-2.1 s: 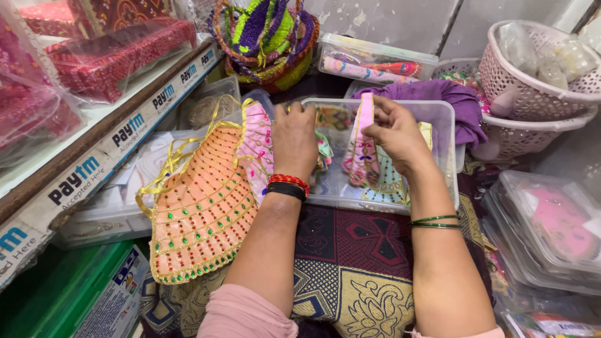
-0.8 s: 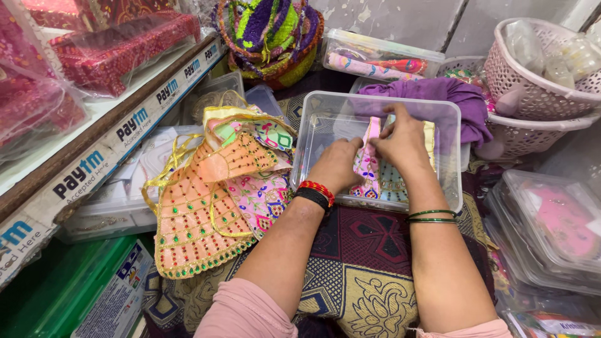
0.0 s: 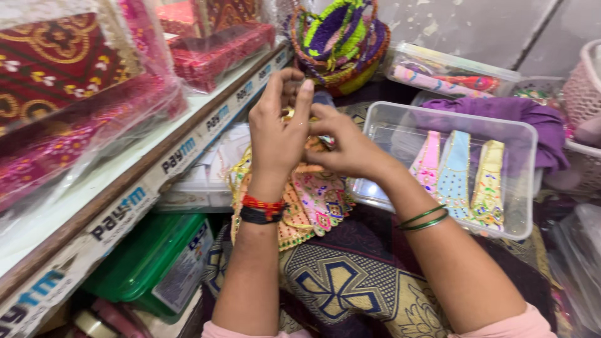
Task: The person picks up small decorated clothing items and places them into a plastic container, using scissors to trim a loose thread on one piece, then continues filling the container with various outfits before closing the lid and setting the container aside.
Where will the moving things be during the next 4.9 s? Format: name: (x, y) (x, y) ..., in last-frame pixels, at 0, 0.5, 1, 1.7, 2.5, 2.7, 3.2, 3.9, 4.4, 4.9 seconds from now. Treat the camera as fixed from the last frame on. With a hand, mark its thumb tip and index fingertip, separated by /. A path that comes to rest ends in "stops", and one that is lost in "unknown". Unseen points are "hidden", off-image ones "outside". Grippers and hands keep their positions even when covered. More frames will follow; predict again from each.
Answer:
peach beaded mini sash: (315, 150) (412, 114) (388, 122) (326, 194) (322, 200) (322, 200) (322, 200) (353, 204) (337, 198) (336, 200)
small metal thread scissors: hidden hidden hidden hidden hidden hidden hidden (409, 217) (363, 220) (358, 233)
left hand: (307, 85)/(295, 71) (305, 118)/(304, 127) (401, 147)/(390, 135) (299, 204)/(295, 199) (128, 297)/(125, 286) (63, 330)/(65, 318) (75, 333)/(68, 320) (354, 206)/(352, 189) (338, 223)/(333, 219) (336, 227)/(331, 224)
right hand: (303, 157)/(297, 136) (476, 54)/(445, 45) (401, 79)/(393, 77) (316, 171)/(325, 156) (145, 299)/(148, 282) outside outside (397, 219)/(393, 197) (368, 235)/(367, 207) (365, 246)/(365, 221)

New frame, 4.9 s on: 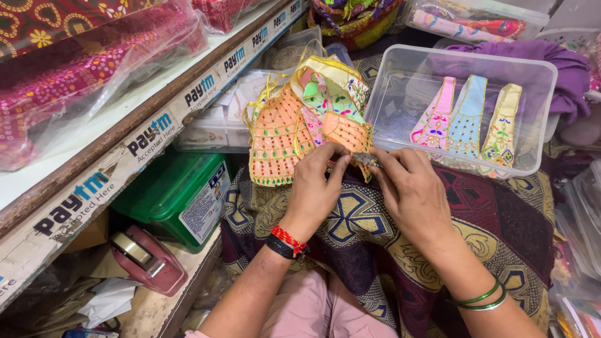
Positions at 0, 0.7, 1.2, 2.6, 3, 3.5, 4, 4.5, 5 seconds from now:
small metal thread scissors: (367, 160) (363, 158) (364, 161) (359, 159) (363, 163) (383, 163) (375, 161) (365, 197) (366, 192)
left hand: (347, 156)/(342, 154) (345, 158)/(341, 157) (344, 159)/(341, 153) (344, 166)/(343, 158) (339, 163)/(341, 156) (334, 165)/(336, 158) (351, 167)/(345, 163) (344, 164)/(344, 167) (347, 166)/(342, 170)
right hand: (373, 172)/(374, 149) (374, 170)/(373, 149) (378, 175)/(375, 150) (375, 173)/(370, 149) (375, 176)/(373, 153) (381, 171)/(384, 154) (382, 165)/(373, 158) (370, 189)/(349, 198) (367, 180)/(349, 193)

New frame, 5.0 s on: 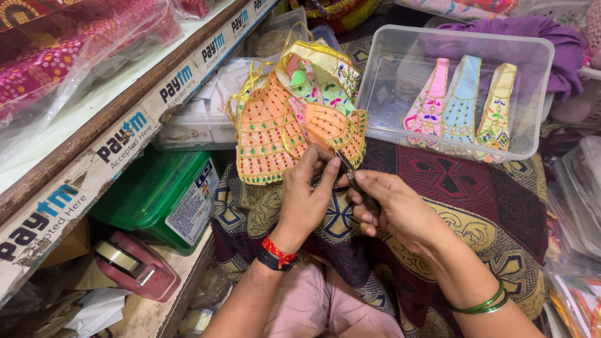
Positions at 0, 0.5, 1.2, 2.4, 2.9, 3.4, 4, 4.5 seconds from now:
peach beaded mini sash: (335, 129) (334, 127) (335, 128) (338, 125) (386, 116) (399, 122) (370, 149) (369, 147)
small metal thread scissors: (359, 186) (365, 162) (344, 156) (354, 145) (437, 103) (469, 125) (393, 164) (364, 166)
left hand: (338, 160)/(333, 164) (332, 156)/(328, 162) (336, 160)/(332, 164) (331, 157)/(331, 160) (289, 131)/(281, 130) (313, 170)/(309, 161) (359, 185)/(343, 157) (353, 179)/(356, 171)
right hand: (360, 173)/(342, 188) (377, 168)/(375, 160) (353, 170)/(355, 144) (358, 161)/(363, 138) (434, 119)/(444, 107) (465, 138)/(478, 130) (393, 179)/(403, 139) (374, 178)/(373, 157)

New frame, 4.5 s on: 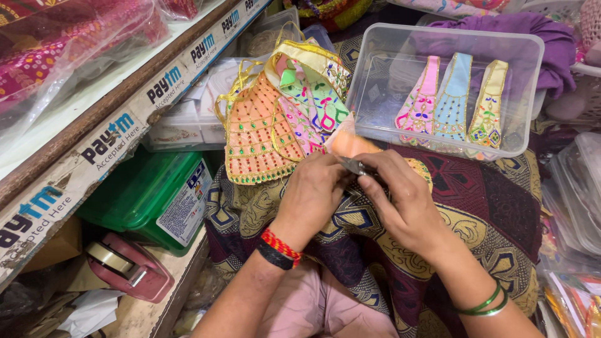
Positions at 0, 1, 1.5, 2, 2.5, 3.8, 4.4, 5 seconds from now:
peach beaded mini sash: (359, 147) (368, 150) (382, 146) (400, 160) (420, 110) (422, 148) stops
small metal thread scissors: (354, 166) (386, 175) (429, 146) (463, 177) (460, 142) (472, 196) (405, 168) (403, 165)
left hand: (345, 180)/(348, 171) (351, 181)/(349, 174) (351, 179)/(348, 173) (356, 148)/(352, 143) (330, 112)/(331, 109) (380, 150)/(397, 142) (377, 165)/(388, 170) (381, 173)/(391, 174)
right hand: (363, 178)/(362, 157) (393, 186)/(397, 163) (397, 143)/(404, 133) (440, 170)/(449, 154) (462, 99)/(454, 88) (478, 198)/(459, 168) (414, 185)/(420, 162) (411, 182)/(416, 158)

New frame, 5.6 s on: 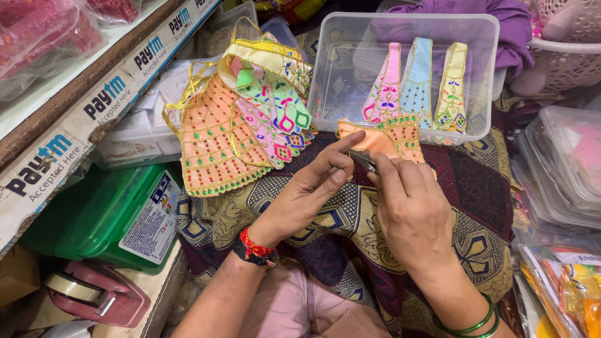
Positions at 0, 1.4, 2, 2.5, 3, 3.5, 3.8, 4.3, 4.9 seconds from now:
small metal thread scissors: (364, 161) (363, 164) (362, 163) (362, 165) (362, 165) (362, 165) (372, 162) (387, 152) (134, 271)
left hand: (346, 176)/(357, 174) (348, 184)/(358, 180) (350, 186)/(360, 182) (350, 187)/(358, 187) (351, 189)/(359, 189) (353, 190)/(360, 190) (350, 185)/(360, 183) (221, 135)/(225, 135) (67, 310)/(69, 307)
right hand: (373, 178)/(379, 154) (377, 182)/(379, 154) (375, 182)/(377, 156) (375, 184)/(377, 156) (376, 183)/(378, 156) (377, 184)/(378, 157) (384, 183)/(386, 156) (377, 167)/(394, 143) (134, 298)/(104, 277)

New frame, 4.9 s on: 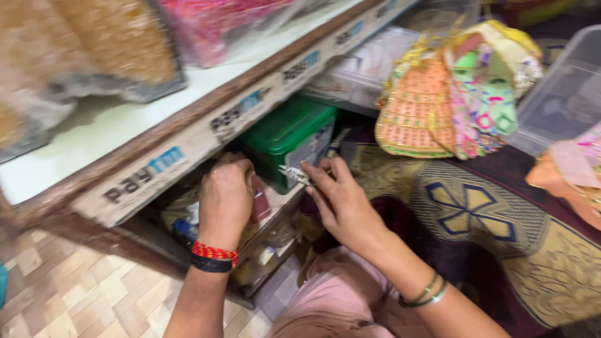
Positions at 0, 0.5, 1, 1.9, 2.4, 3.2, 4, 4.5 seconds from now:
peach beaded mini sash: (571, 174) (571, 174) (571, 174) outside outside outside outside outside
small metal thread scissors: (299, 175) (289, 151) (281, 130) stops
pale yellow embroidered piece with gold ties: (507, 49) (507, 49) (507, 49) (507, 49) (507, 49) (507, 49) (504, 44) (557, 34)
left hand: (253, 175)/(253, 173) (257, 171)/(250, 157) (383, 153)/(379, 142) outside outside (548, 127)/(566, 110) (507, 45)/outside (484, 85)/(509, 70)
right hand: (310, 191)/(301, 164) (286, 131)/(286, 121) (444, 150)/(457, 140) outside outside outside (511, 16)/(514, 15) outside

